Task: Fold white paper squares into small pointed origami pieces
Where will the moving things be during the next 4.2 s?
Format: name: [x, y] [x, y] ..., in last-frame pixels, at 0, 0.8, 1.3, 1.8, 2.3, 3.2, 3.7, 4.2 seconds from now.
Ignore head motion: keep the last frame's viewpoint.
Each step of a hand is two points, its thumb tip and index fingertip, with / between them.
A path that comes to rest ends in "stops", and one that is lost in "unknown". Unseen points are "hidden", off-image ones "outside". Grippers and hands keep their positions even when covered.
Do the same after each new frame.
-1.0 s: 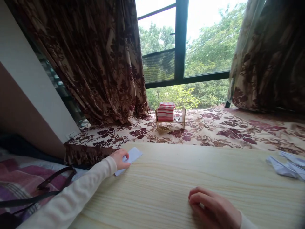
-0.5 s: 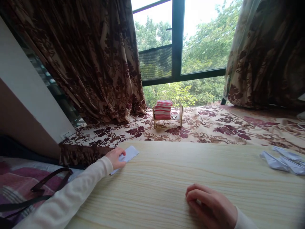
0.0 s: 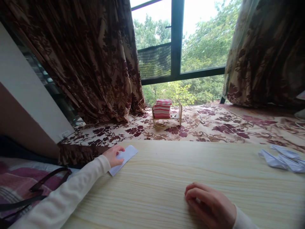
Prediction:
white paper strip: [124, 158] [125, 156] [125, 156] [125, 157] [125, 156] [121, 159] [132, 157] [150, 154]
left hand: [122, 159]/[124, 153] [123, 162]/[125, 155] [123, 160]/[124, 155] [124, 158]/[122, 155] [123, 161]/[123, 156] [104, 172]/[114, 166] unknown
right hand: [190, 200]/[189, 206] [189, 199]/[189, 206] [189, 198]/[188, 205] [188, 198]/[188, 205] [188, 198]/[188, 205] [189, 199]/[187, 204] [189, 198]/[187, 204] [191, 192]/[185, 184]

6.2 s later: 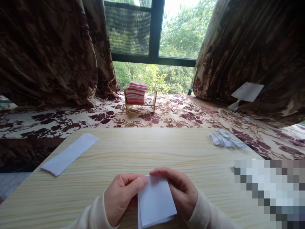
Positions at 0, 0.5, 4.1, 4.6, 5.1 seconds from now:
white paper strip: [155, 201] [155, 183] [159, 192] stops
left hand: [150, 179]/[154, 190] [149, 179]/[149, 184] unknown
right hand: [158, 177]/[150, 175] [161, 173]/[162, 180] [161, 174]/[161, 178] [160, 174]/[158, 174] [164, 171]/[165, 177]

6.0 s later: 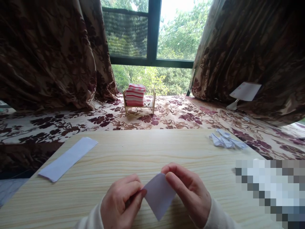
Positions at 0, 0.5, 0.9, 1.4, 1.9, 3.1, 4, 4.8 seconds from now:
white paper strip: [160, 195] [162, 181] [158, 177] [151, 173] [149, 179] [151, 185] [158, 198] [153, 200]
left hand: [144, 190]/[143, 207] [146, 190]/[146, 205] [145, 184]/[145, 199] [147, 185]/[150, 189] [145, 186]/[147, 197] [154, 199]/[159, 199] [137, 182]/[135, 185] [143, 188]/[140, 184]
right hand: [164, 174]/[162, 181] [150, 195]/[153, 205] [152, 189]/[156, 199] [156, 185]/[157, 196] [157, 192]/[161, 203] [158, 189]/[162, 200] [158, 190]/[159, 192] [154, 194]/[156, 200]

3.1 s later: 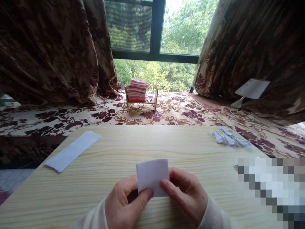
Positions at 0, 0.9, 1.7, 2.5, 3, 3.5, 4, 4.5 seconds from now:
white paper strip: [153, 177] [160, 190] [156, 191] [157, 193] [156, 194] [154, 194] [155, 195] [155, 196]
left hand: [156, 190]/[161, 191] [140, 173]/[138, 176] [146, 179]/[143, 176] [148, 186]/[144, 193] [149, 186]/[144, 193] [149, 186]/[143, 191] [152, 187]/[154, 188] [151, 186]/[150, 194]
right hand: [161, 181]/[164, 192] [160, 182]/[161, 185] [157, 185]/[159, 191] [162, 182]/[157, 183] stops

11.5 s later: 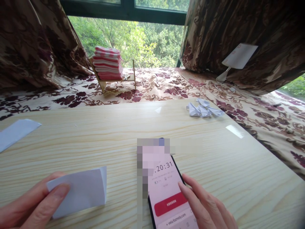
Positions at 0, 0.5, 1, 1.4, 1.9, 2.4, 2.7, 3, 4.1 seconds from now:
white paper strip: hidden [81, 192] [67, 213] outside [29, 203] [31, 211] [30, 209] [21, 214] outside
black smartphone: hidden [165, 216] [189, 228] [260, 168] outside stops

